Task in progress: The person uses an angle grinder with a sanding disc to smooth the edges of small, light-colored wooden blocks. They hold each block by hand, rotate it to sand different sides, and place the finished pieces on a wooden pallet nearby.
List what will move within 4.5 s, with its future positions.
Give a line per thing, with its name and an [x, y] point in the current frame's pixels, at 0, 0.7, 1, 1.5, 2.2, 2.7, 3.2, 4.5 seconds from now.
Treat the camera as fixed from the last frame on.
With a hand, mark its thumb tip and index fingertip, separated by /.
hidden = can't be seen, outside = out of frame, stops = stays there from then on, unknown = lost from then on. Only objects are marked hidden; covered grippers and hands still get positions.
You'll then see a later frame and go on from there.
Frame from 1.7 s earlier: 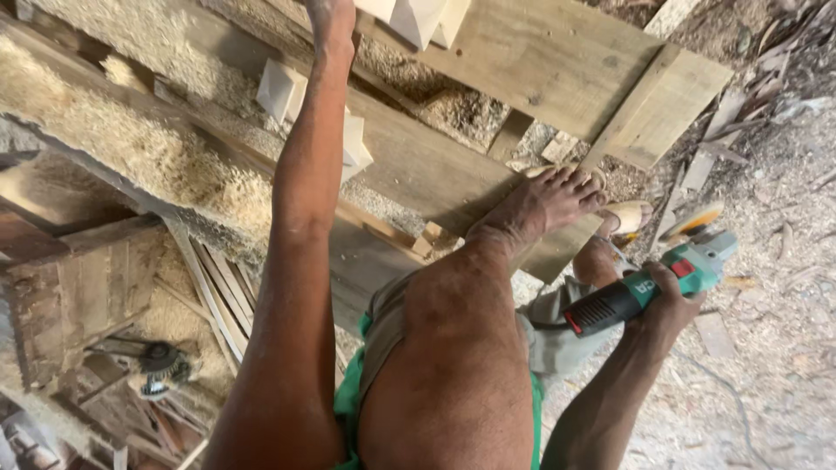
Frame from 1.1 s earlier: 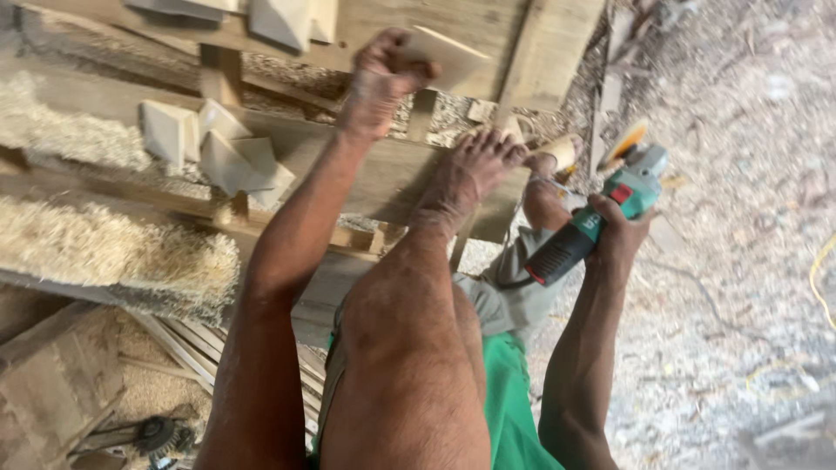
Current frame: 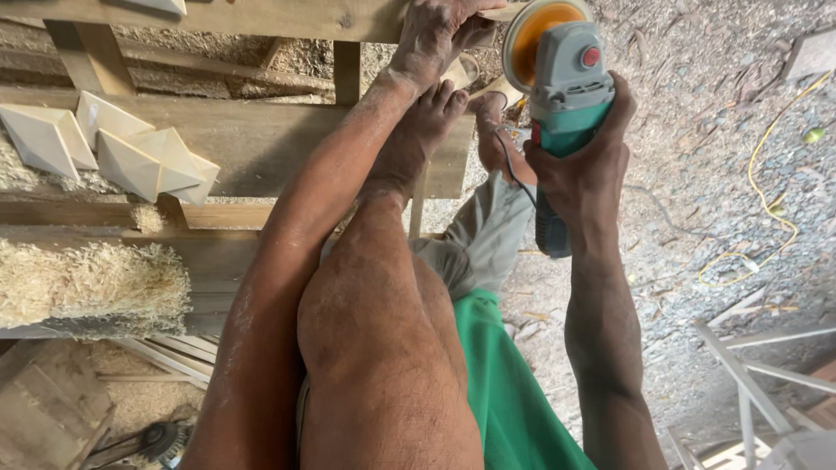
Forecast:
teal angle grinder with sanding disc: [564, 117] [558, 110] [605, 118] [567, 116] [591, 129] [538, 110] [561, 110] [606, 137]
light faceted wooden block: [500, 12] [492, 9] [518, 6] [503, 17] [509, 4] [504, 7] [498, 10] outside
left hand: [497, 24]/outside [490, 13]/[498, 2] [492, 20]/[496, 1] [494, 26]/[498, 6] [505, 22]/outside [496, 18]/outside [508, 21]/outside [524, 6]/outside
right hand: [532, 141]/[610, 75] [528, 129]/[599, 65] [562, 135]/[642, 77] [531, 133]/[607, 75] [550, 151]/[631, 98] [504, 138]/[574, 68] [528, 130]/[601, 66] [571, 149]/[645, 106]

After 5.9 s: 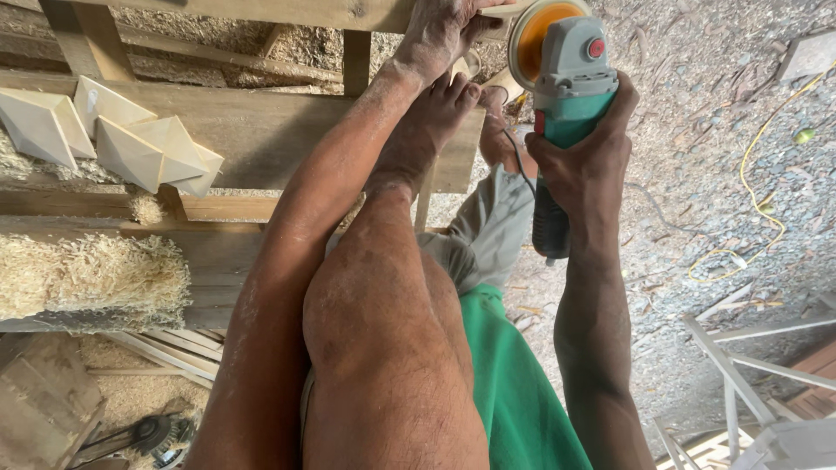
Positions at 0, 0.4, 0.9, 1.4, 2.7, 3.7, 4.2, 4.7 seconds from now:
teal angle grinder with sanding disc: [568, 115] [536, 110] [620, 134] [616, 143] [557, 114] [595, 158] [565, 154] [579, 134]
light faceted wooden block: hidden hidden [516, 14] [522, 15] hidden outside hidden hidden
right hand: [526, 137]/[602, 77] [508, 129]/[577, 69] [580, 146]/[659, 100] [576, 155]/[656, 112] [522, 134]/[597, 72] [582, 148]/[619, 116] [547, 139]/[573, 105] [591, 129]/[578, 94]

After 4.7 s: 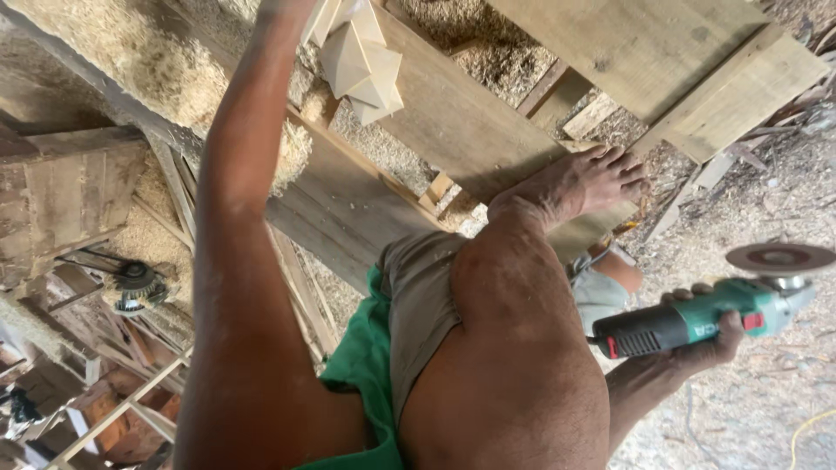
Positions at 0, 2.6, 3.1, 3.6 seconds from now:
teal angle grinder with sanding disc: [712, 313] [712, 240] [706, 238] [703, 238]
left hand: [349, 18]/outside [658, 165]/[654, 155] [655, 164]/[657, 152] [651, 160]/[647, 155]
right hand: [731, 316]/[728, 285] [677, 241]/[756, 238] [669, 238]/[747, 234] [669, 239]/[746, 233]

